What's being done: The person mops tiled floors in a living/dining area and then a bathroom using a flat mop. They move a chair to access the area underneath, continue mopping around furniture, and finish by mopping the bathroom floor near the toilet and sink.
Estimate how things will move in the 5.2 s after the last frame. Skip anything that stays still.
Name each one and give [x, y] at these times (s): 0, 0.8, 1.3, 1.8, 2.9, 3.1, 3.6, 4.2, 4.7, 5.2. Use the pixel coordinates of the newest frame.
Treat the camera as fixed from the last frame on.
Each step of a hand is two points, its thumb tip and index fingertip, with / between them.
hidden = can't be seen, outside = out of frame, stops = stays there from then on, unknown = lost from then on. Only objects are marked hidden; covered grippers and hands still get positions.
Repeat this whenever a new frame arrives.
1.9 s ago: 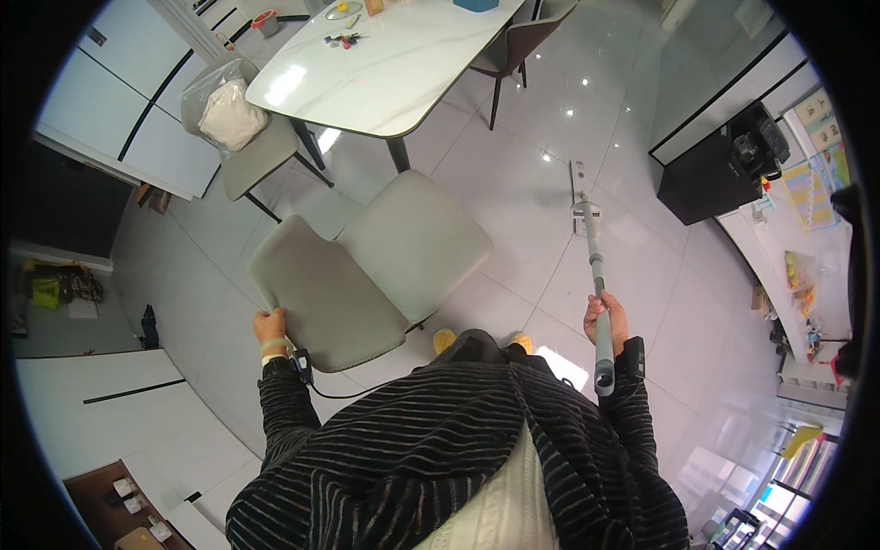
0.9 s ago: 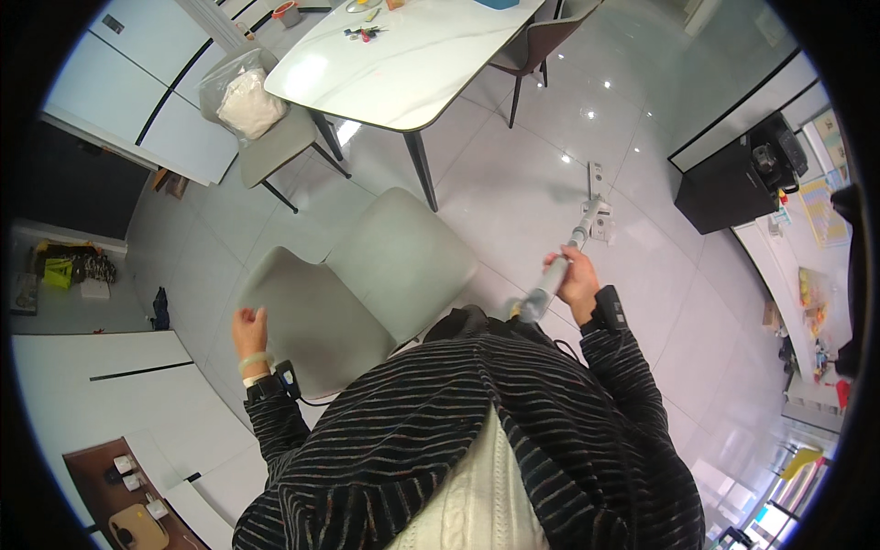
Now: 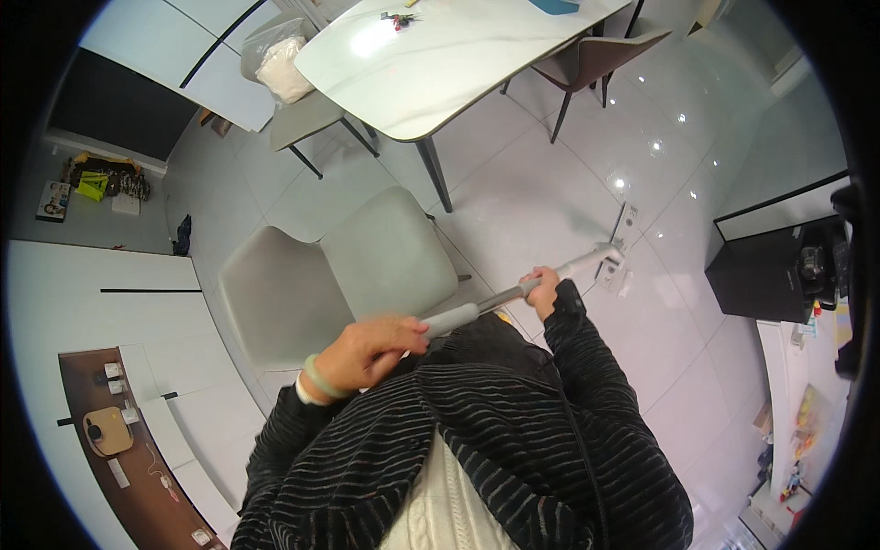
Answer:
gray flat mop: [528, 287] [347, 345] [402, 268] [534, 251] [423, 220] [442, 180] [497, 193] [422, 265] [457, 137] [461, 162]
left hand: [395, 351]/[419, 347] [214, 481]/[222, 481] [250, 416]/[257, 429] [374, 299]/[387, 305] [359, 361]/[354, 368] [381, 286]/[378, 296] [360, 250]/[342, 271] [166, 367]/[180, 378] [448, 258]/[440, 253] [451, 237]/[453, 240]
right hand: [536, 265]/[539, 274] [366, 308]/[367, 310] [409, 251]/[412, 256] [538, 243]/[540, 249] [416, 219]/[424, 223] [431, 184]/[435, 190] [488, 198]/[484, 209] [430, 254]/[430, 259] [436, 138]/[434, 147] [434, 167]/[435, 171]

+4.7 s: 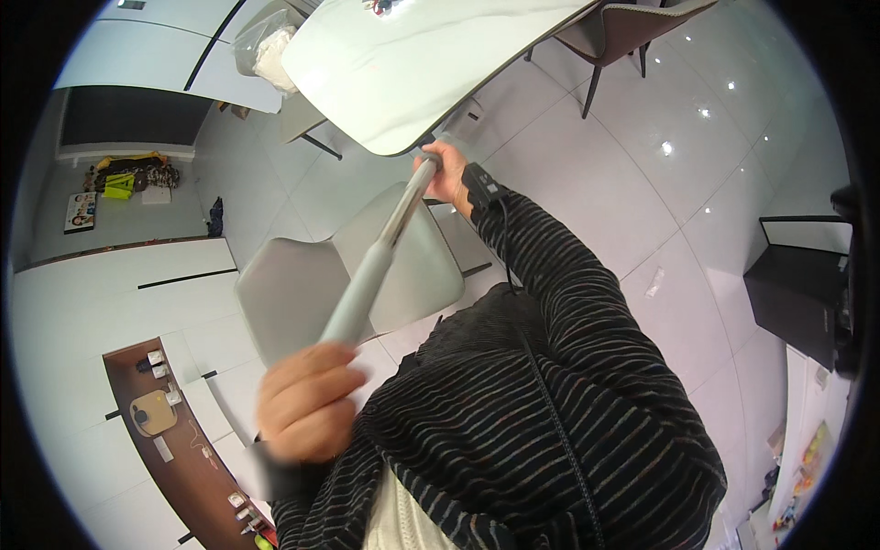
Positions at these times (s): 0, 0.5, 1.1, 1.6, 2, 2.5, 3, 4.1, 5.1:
gray flat mop: [422, 176] [431, 205] [429, 358] [374, 396] [357, 364] [410, 341] [521, 312] [375, 365] [489, 302]
left hand: [357, 394]/[343, 398] [375, 354]/[371, 363] [266, 453]/[272, 465] [247, 498]/[250, 501] [266, 502]/[269, 505] [265, 470]/[269, 477] [375, 395]/[386, 395] [286, 529]/[283, 529] [312, 370]/[324, 370]
right hand: [424, 149]/[425, 156] [422, 185]/[424, 189] [457, 310]/[461, 308] [422, 325]/[427, 332] [380, 307]/[386, 312] [431, 294]/[433, 296] [542, 273]/[542, 276] [387, 314]/[400, 318] [502, 265]/[499, 268]

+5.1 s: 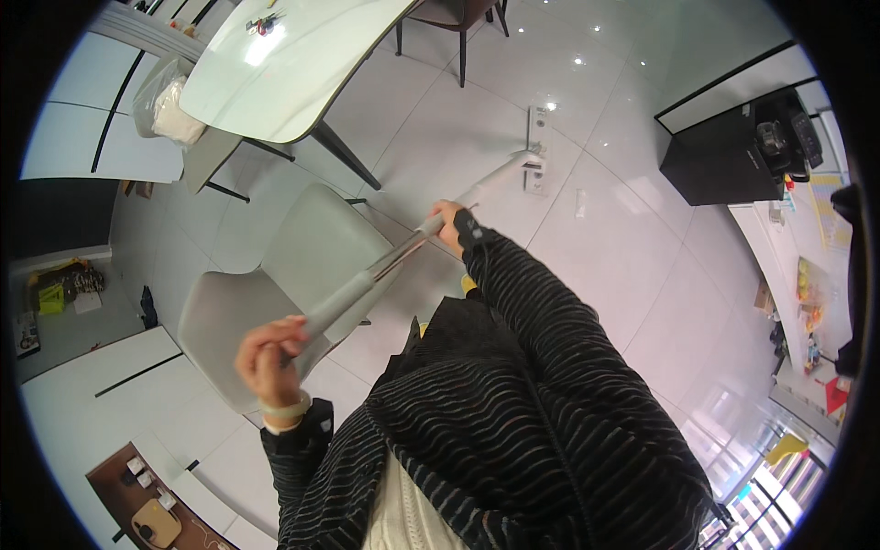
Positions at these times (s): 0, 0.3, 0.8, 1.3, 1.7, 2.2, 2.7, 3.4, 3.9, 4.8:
gray flat mop: [429, 227] [402, 287] [489, 344] [551, 326] [572, 188] [585, 102] [543, 140] [635, 300] [676, 251] [627, 90]
left hand: [269, 340]/[282, 337] [189, 402]/[193, 396] [236, 306]/[242, 299] [455, 235]/[475, 225] outside [524, 91]/[538, 94] [352, 7]/[350, 11] [673, 189]/[666, 188] [717, 142]/[708, 140] outside
right hand: [429, 211]/[428, 216] [411, 251]/[414, 254] [490, 308]/[490, 309] [533, 299]/[530, 303] [539, 184]/[531, 190] [551, 97]/[546, 99] [510, 147]/[513, 141] [604, 298]/[601, 300] [634, 256]/[631, 254] [601, 90]/[594, 89]

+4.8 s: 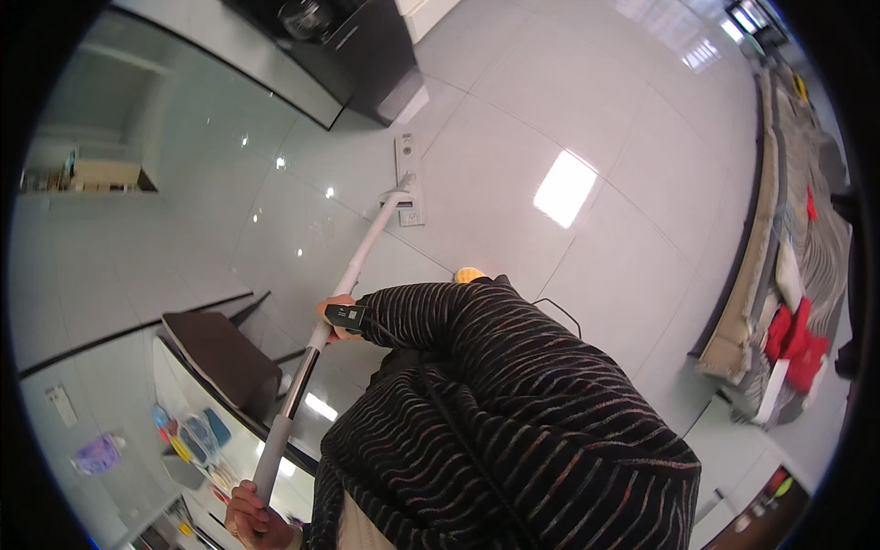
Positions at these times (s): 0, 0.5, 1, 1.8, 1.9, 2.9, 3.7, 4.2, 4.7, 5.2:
gray flat mop: [320, 335] [395, 315] [564, 299] [452, 265] [440, 272] [592, 303] [728, 242] [687, 239] [578, 268] [468, 309]
left hand: [236, 519]/[255, 531] [203, 446]/[216, 458] [430, 339]/[406, 351] [282, 352]/[279, 347] [277, 373]/[271, 368] [490, 353]/[485, 352] [728, 271]/[730, 263] [682, 290]/[685, 282] [534, 372]/[536, 360] [402, 457]/[378, 440]
right hand: [322, 310]/[323, 314] [400, 283]/[397, 289] [553, 274]/[544, 276] [461, 244]/[458, 251] [448, 244]/[449, 252] [583, 275]/[577, 277] [713, 229]/[715, 231] [666, 228]/[666, 228] [560, 241]/[559, 246] [473, 261]/[469, 274]

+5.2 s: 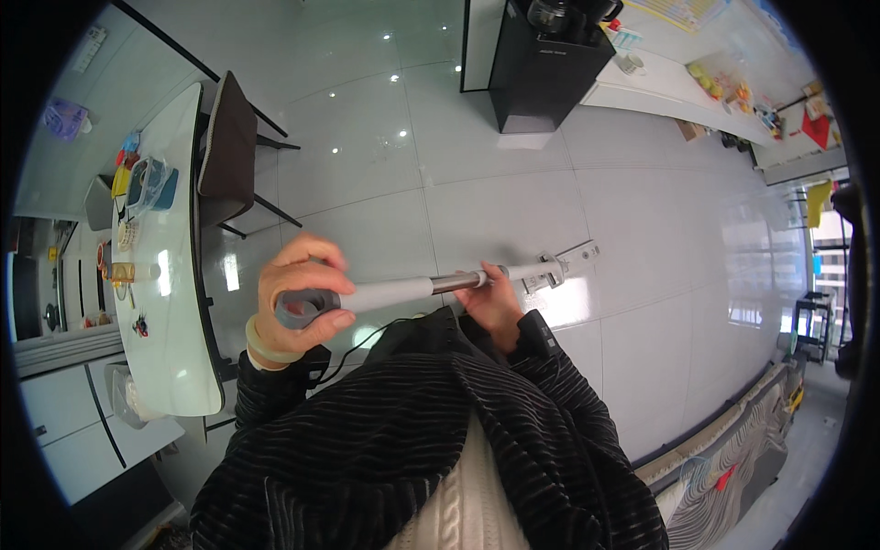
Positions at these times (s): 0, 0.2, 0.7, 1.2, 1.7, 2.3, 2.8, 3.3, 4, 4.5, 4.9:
gray flat mop: [470, 279] [499, 263] [446, 215] [318, 157] [314, 106] [345, 54] [370, 84] [397, 208] [452, 341] [399, 230] [379, 127]
left hand: [349, 320]/[348, 287] [377, 306]/[367, 295] [256, 212]/[255, 227] [131, 198]/[132, 209] [232, 146]/[213, 142] [314, 52]/[299, 51] [358, 116]/[344, 98] [410, 335]/[403, 335] [529, 487]/[529, 487] [429, 350]/[418, 346] [383, 178]/[369, 173]
right hand: [486, 263]/[474, 269] [508, 250]/[503, 256] [459, 225]/[456, 228] [347, 176]/[344, 181] [337, 119]/[340, 128] [358, 75]/[361, 84] [380, 93]/[383, 98] [400, 201]/[403, 205] [434, 328]/[441, 333] [394, 228]/[403, 233] [382, 135]/[384, 136]

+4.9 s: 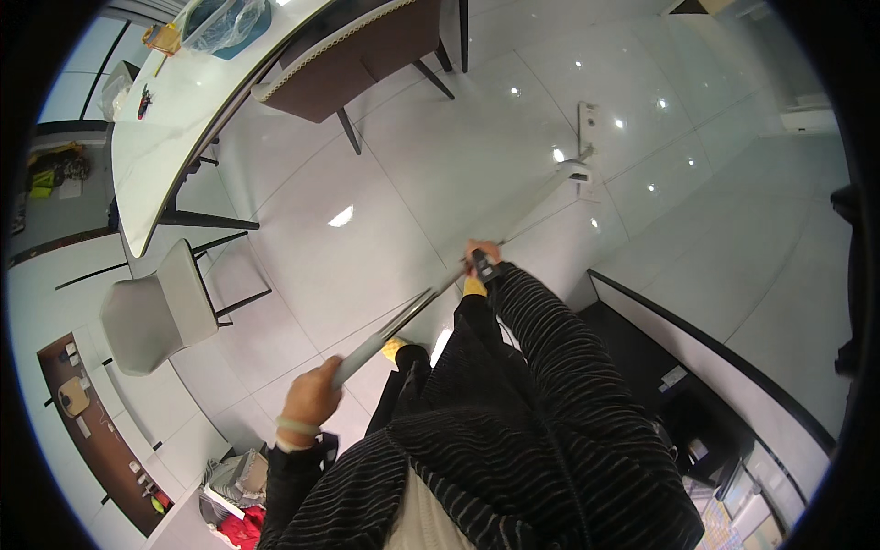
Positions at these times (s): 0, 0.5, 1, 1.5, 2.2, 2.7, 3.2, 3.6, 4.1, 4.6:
gray flat mop: [448, 282] [459, 296] [374, 374] [307, 399] [337, 275] [506, 90] [417, 108] [464, 90] [586, 16] outside
left hand: [337, 384]/[340, 361] [363, 403]/[362, 383] [321, 478]/[305, 487] [282, 508]/[267, 515] [231, 416]/[205, 420] [382, 158]/[369, 125] [151, 112]/[143, 138] outside unknown
right hand: [462, 257]/[464, 257] [473, 259]/[470, 266] [383, 339]/[384, 342] [312, 367]/[315, 370] [358, 240]/[355, 257] [503, 90]/[500, 95] [438, 109]/[436, 116] [476, 108]/[471, 116] [553, 63]/[543, 65] outside

